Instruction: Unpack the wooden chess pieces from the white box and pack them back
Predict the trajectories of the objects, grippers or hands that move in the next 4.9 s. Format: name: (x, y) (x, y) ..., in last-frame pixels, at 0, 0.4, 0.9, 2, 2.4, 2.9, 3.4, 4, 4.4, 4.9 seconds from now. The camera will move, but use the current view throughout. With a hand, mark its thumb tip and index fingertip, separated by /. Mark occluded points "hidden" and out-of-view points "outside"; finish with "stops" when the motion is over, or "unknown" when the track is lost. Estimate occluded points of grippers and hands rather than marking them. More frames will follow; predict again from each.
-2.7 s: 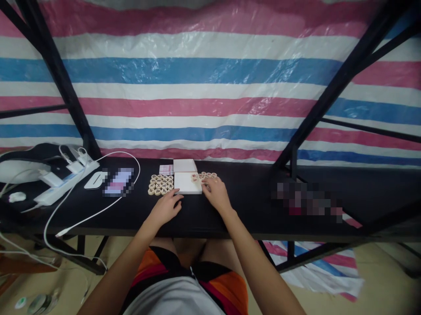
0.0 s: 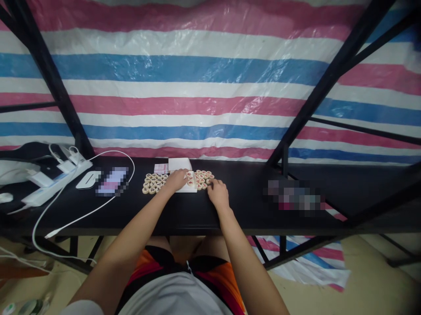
round wooden chess piece: (209, 182) (209, 182) (194, 184) (189, 185) hidden hidden hidden (191, 185) stops
right hand: (211, 186)/(210, 182) (211, 182)/(211, 183) (194, 187)/(192, 188) (190, 189)/(187, 186) (191, 188)/(191, 188) (194, 189)/(192, 189) (193, 190)/(191, 189) (199, 186)/(195, 184) (195, 191)/(190, 189) (203, 186)/(201, 183)

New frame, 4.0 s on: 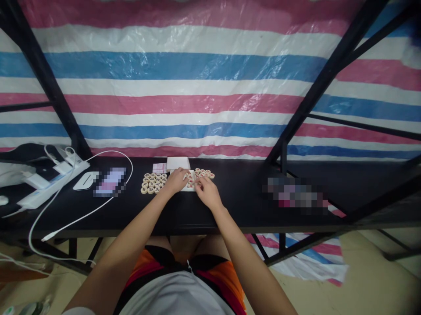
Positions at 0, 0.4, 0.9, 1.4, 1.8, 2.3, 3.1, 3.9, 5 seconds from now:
left hand: (187, 177)/(189, 172) (157, 168)/(158, 167) (162, 164)/(160, 160) (182, 189)/(186, 186) (179, 190)/(182, 182) (180, 191)/(185, 188) stops
right hand: (198, 185)/(194, 183) (194, 190)/(189, 188) (202, 185)/(200, 182) (204, 185)/(204, 184) (189, 186)/(187, 185) (193, 186)/(189, 185) (198, 187)/(192, 186) (199, 186)/(198, 186) (192, 185)/(191, 186)

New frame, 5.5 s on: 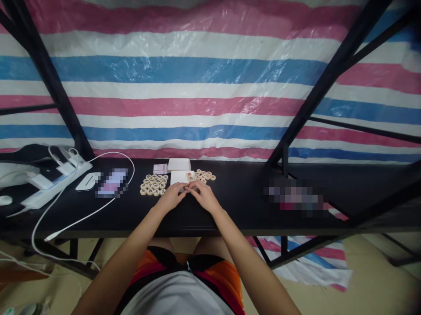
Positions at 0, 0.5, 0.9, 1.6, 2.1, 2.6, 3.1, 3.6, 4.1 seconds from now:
round wooden chess piece: hidden hidden hidden (201, 182) (201, 181) (190, 185) (185, 189) stops
left hand: (187, 191)/(190, 187) (178, 187)/(180, 185) (180, 188)/(182, 186) (180, 189)/(183, 190) (181, 191)/(185, 190) (182, 191)/(186, 186) (185, 193)/(187, 189) (177, 186)/(179, 183) (178, 187)/(178, 190)
right hand: (190, 189)/(188, 190) (195, 188)/(192, 188) (195, 188)/(193, 189) (203, 188)/(201, 185) (202, 187)/(198, 182) (192, 187)/(190, 185) (188, 189)/(186, 189) (194, 189)/(191, 189) (193, 189)/(190, 190)

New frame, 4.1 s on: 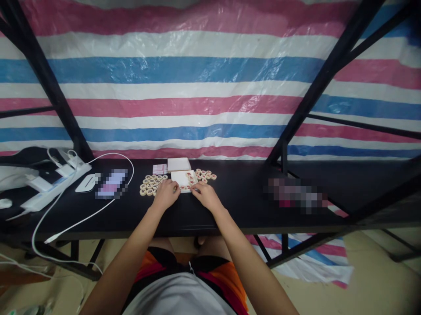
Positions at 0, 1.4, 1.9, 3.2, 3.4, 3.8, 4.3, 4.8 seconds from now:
round wooden chess piece: hidden hidden hidden (200, 181) (192, 182) (185, 185) (185, 186) hidden
left hand: (177, 188)/(178, 190) (179, 187)/(178, 190) (179, 187)/(178, 190) (178, 187)/(177, 189) (178, 188)/(178, 185) (181, 189)/(182, 187) (183, 189)/(184, 185) (179, 187)/(180, 182)
right hand: (192, 189)/(190, 190) (189, 184)/(188, 185) (185, 188)/(184, 183) (201, 184)/(199, 185) (193, 184)/(193, 184) (189, 189)/(185, 187) stops

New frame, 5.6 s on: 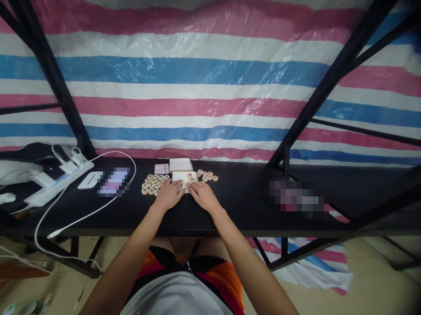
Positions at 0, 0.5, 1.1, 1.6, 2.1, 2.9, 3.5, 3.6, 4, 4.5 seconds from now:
round wooden chess piece: hidden (205, 178) (205, 178) (205, 178) (206, 182) (188, 186) (186, 186) (185, 186) (184, 187) (182, 187)
right hand: (190, 188)/(188, 188) (190, 188)/(189, 189) (190, 188)/(189, 190) (209, 184)/(202, 178) (206, 186)/(205, 184) (191, 187)/(189, 185) (197, 186)/(194, 187) stops

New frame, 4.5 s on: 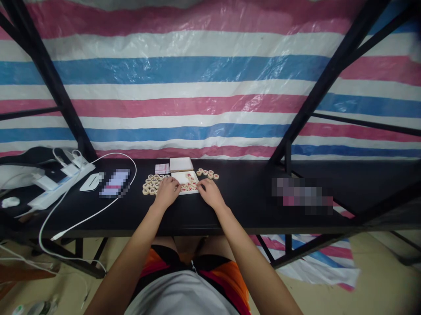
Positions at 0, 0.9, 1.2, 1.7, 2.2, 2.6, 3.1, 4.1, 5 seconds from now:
round wooden chess piece: (216, 176) (214, 177) (188, 177) (187, 180) hidden hidden hidden (188, 182) (188, 182)
left hand: (179, 184)/(178, 185) (175, 202)/(177, 201) (183, 201)/(186, 194) (182, 202)/(185, 198) stops
right hand: (199, 185)/(196, 186) (216, 179)/(215, 178) (190, 179)/(189, 178) (188, 181)/(185, 179) (191, 179)/(186, 178) (193, 178)/(191, 179) (185, 180)/(187, 184) (207, 183)/(206, 178) (199, 177)/(197, 176)

